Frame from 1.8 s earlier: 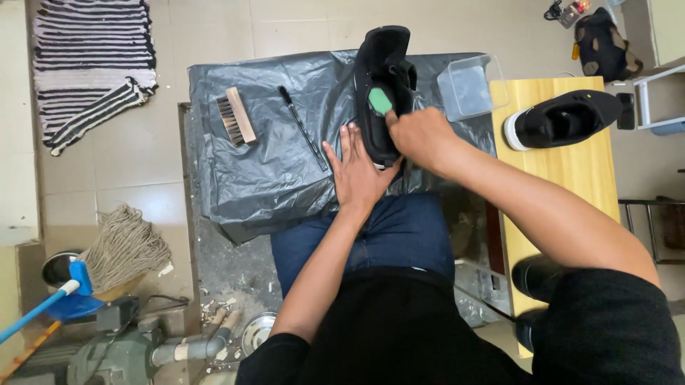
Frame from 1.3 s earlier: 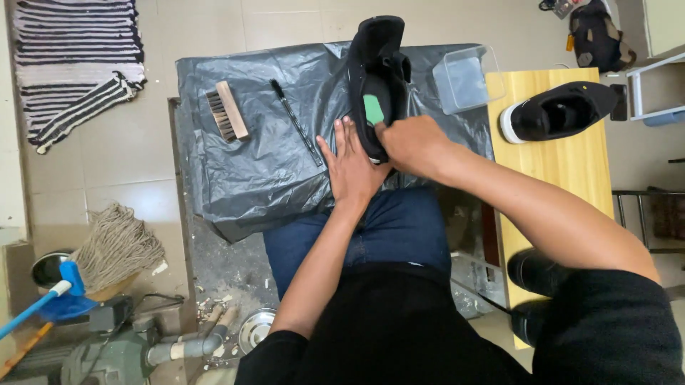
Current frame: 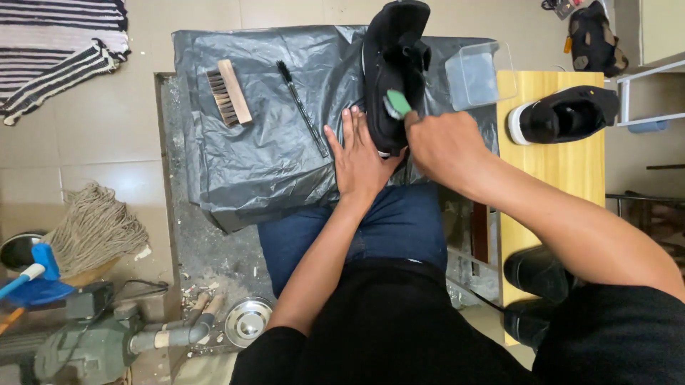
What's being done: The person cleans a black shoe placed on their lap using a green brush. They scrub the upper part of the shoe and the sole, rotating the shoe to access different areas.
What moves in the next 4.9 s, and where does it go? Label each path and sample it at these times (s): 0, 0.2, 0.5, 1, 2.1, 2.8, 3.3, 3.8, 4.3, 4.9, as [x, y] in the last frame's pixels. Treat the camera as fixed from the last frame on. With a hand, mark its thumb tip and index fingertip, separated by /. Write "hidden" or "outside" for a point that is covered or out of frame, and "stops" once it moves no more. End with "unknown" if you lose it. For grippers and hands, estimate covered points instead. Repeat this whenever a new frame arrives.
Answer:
green scrub brush: [405, 112] [397, 73] [400, 116] [387, 87] [415, 99] [416, 102] [408, 139] [377, 114] [396, 121] [388, 116]
right hand: [420, 136]/[421, 129] [406, 101]/[403, 80] [423, 146]/[422, 140] [400, 121]/[397, 107] [422, 120]/[414, 109] [431, 123]/[423, 120] [420, 151]/[418, 148] [386, 97]/[397, 104] [412, 113]/[420, 118] [397, 117]/[408, 114]

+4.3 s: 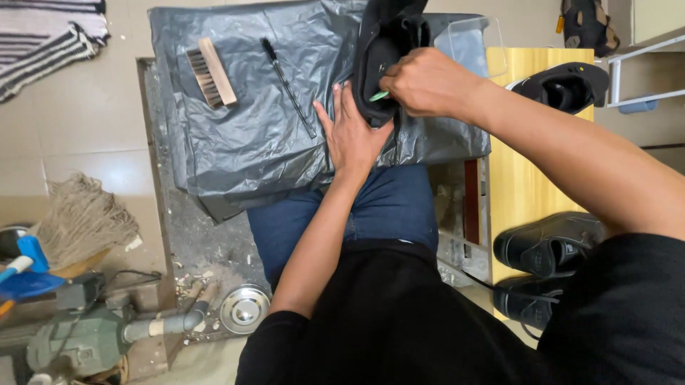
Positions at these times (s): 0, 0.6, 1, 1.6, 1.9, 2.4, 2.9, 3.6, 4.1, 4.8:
green scrub brush: [381, 95] [373, 90] [383, 60] [397, 59] [370, 85] [380, 59] [407, 55] [398, 67] [380, 84] [383, 71]
right hand: [398, 87]/[405, 92] [382, 91]/[394, 88] [391, 64]/[388, 64] [401, 41]/[391, 51] [371, 90]/[370, 84] [386, 67]/[377, 71] [418, 39]/[404, 43] [399, 59]/[393, 63] [377, 84]/[390, 93] [381, 67]/[374, 74]

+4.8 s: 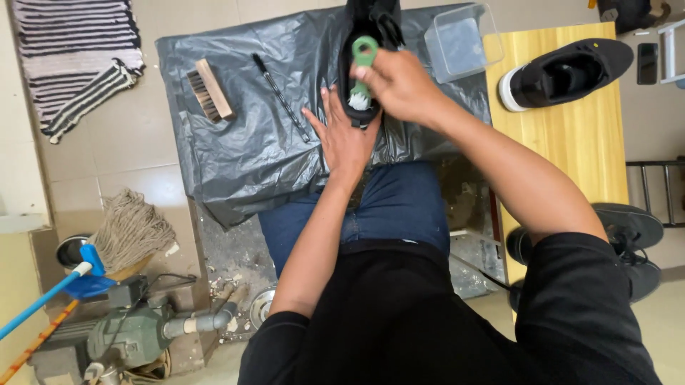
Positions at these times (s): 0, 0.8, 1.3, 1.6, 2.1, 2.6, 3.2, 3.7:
green scrub brush: [362, 74] [373, 59] [378, 79] [362, 97] [361, 69] [372, 54] [377, 57] [359, 76]
right hand: [358, 70]/[354, 77] [377, 58]/[375, 62] [375, 84]/[369, 89] [381, 90]/[373, 91] [369, 72]/[356, 64] [376, 41]/[369, 48] [381, 38]/[377, 45] [356, 73]/[354, 77]

